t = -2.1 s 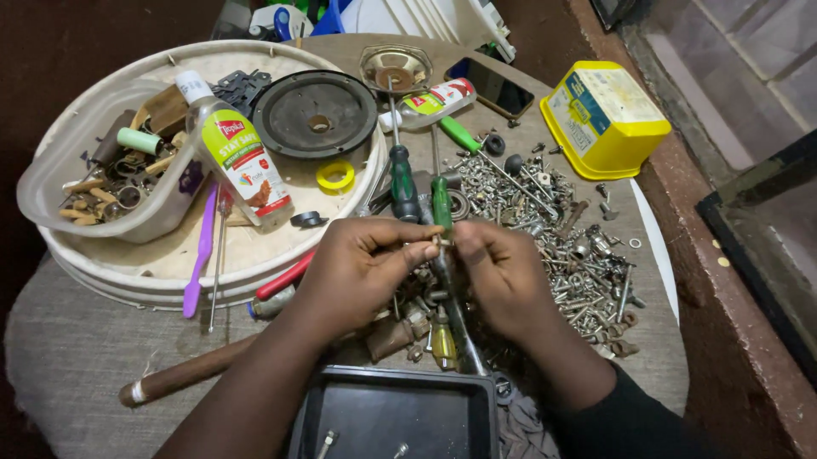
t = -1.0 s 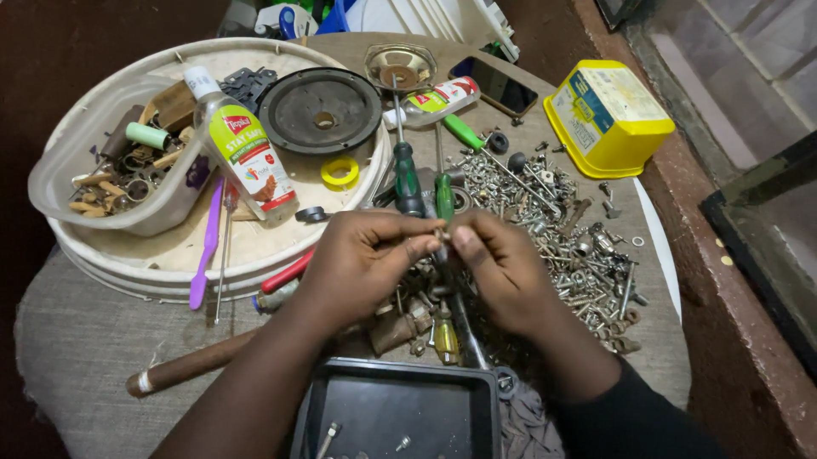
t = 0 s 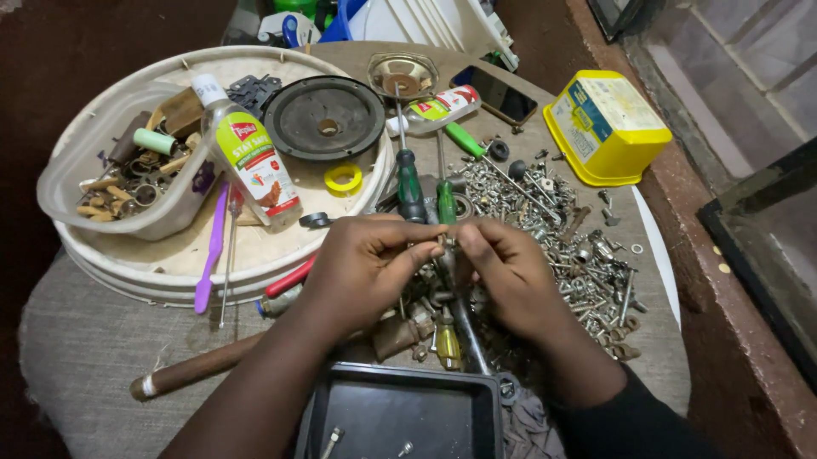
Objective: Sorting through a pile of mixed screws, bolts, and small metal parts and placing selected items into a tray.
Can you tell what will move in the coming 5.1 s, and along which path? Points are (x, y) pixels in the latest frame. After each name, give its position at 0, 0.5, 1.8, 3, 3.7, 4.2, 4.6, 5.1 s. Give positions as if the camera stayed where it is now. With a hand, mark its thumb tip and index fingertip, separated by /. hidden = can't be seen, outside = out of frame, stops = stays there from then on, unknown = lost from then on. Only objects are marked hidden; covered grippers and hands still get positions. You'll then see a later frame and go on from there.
right hand: (466, 231)/(443, 247) (457, 232)/(445, 247) (448, 242)/(442, 238) (455, 243)/(452, 241) (466, 236)/(456, 266) (450, 248)/(451, 242) (452, 248)/(450, 241) (445, 245)/(446, 242)

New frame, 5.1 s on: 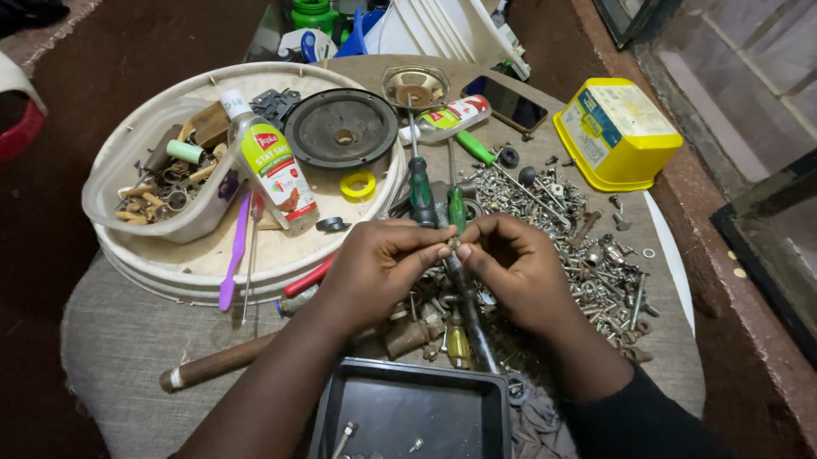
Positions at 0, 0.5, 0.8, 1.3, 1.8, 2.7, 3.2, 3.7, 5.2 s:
short brassy hex bolt: (454, 244) (452, 238) (458, 245) (453, 243) (458, 251) (453, 243) (454, 249) (463, 252) (463, 260)
left hand: (446, 248)/(460, 228) (443, 239)/(451, 222) (444, 242)/(451, 229) (447, 247)/(451, 234) (449, 248)/(457, 236) (445, 241)/(451, 230) (446, 246)/(455, 236) (444, 257)/(452, 251) (443, 271)/(442, 261)
right hand: (453, 248)/(454, 245) (460, 245)/(459, 237) (454, 254)/(464, 234) (468, 236)/(460, 268) (471, 244)/(460, 266) (460, 245)/(460, 238) (468, 243)/(452, 256) (470, 256)/(462, 267) (470, 260)/(469, 268)

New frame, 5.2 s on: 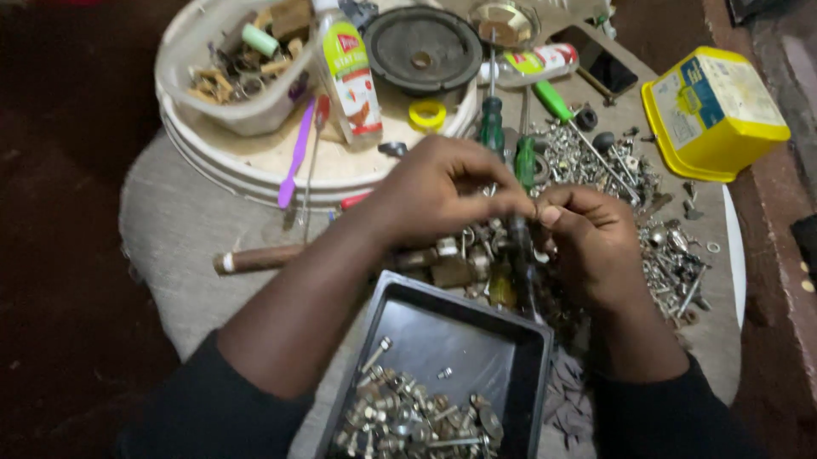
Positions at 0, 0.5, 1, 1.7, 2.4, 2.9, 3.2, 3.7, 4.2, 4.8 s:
short brassy hex bolt: (535, 208) (430, 355) (430, 355) (430, 355) (430, 355) (430, 355) hidden hidden hidden hidden
small silver screw: hidden hidden hidden hidden (514, 189) (515, 185) (514, 193) (514, 195) (523, 163) (519, 181)
small metal nut: hidden hidden hidden hidden hidden hidden (584, 183) (611, 146) (635, 146) (624, 148)
left hand: (523, 209)/(523, 199) (491, 201)/(537, 187) (491, 194)/(538, 162) (514, 202)/(547, 173) (512, 198)/(515, 175) (514, 194)/(524, 172) (511, 199)/(518, 179) (512, 199)/(522, 184) (517, 179)/(521, 158) (516, 187)/(529, 166)
right hand: (540, 210)/(535, 219) (506, 247)/(507, 247) (496, 237)/(510, 205) (526, 202)/(528, 200) (596, 170)/(585, 152) (568, 184)/(563, 149) (573, 201)/(576, 178) (618, 147)/(584, 136) (656, 136)/(616, 108) (633, 153)/(614, 95)

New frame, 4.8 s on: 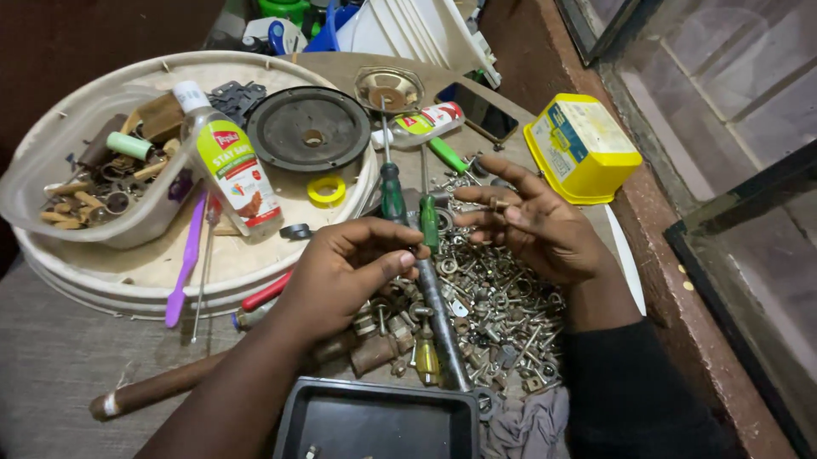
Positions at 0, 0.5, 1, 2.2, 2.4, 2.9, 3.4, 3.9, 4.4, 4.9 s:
flat metal washer: hidden hidden hidden hidden hidden hidden hidden (465, 178) (427, 267) (435, 248)
left hand: (412, 258)/(420, 235) (416, 268)/(429, 243) (414, 269)/(423, 243) (439, 358)/(460, 261) (440, 345)/(460, 260) (429, 306)/(439, 286) (415, 293)/(427, 258) (410, 281)/(423, 251) (411, 259)/(420, 248) (415, 261)/(424, 246)
right hand: (506, 213)/(481, 160) (513, 206)/(504, 181) (491, 242)/(476, 220) (531, 202)/(529, 183) (504, 212)/(504, 200) (527, 201)/(514, 186) (469, 177)/(463, 167) (471, 185)/(467, 174) (435, 262)/(413, 246) (441, 247)/(443, 224)

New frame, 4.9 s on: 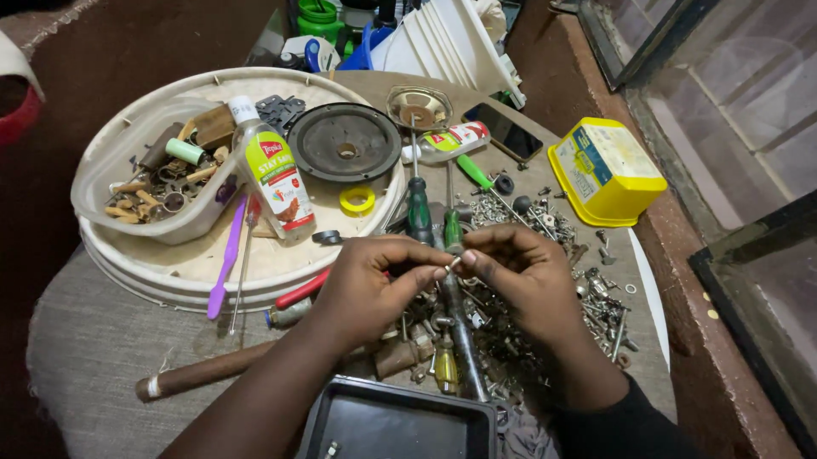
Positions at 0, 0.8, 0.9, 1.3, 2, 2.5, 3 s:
small silver screw: (451, 265) (448, 270) (450, 277) (454, 297) stops
flat metal washer: (460, 259) (464, 257) (464, 265) (471, 287) hidden hidden hidden
left hand: (442, 269)/(452, 256) (441, 270)/(452, 260) (445, 278)/(453, 269) (447, 297)/(452, 280) (451, 300)/(460, 287) stops
right hand: (466, 259)/(469, 236) (467, 257)/(470, 243) (469, 264)/(469, 252) (475, 279)/(468, 270) (528, 285)/(509, 273) (496, 367)/(485, 353) (516, 309)/(520, 300)

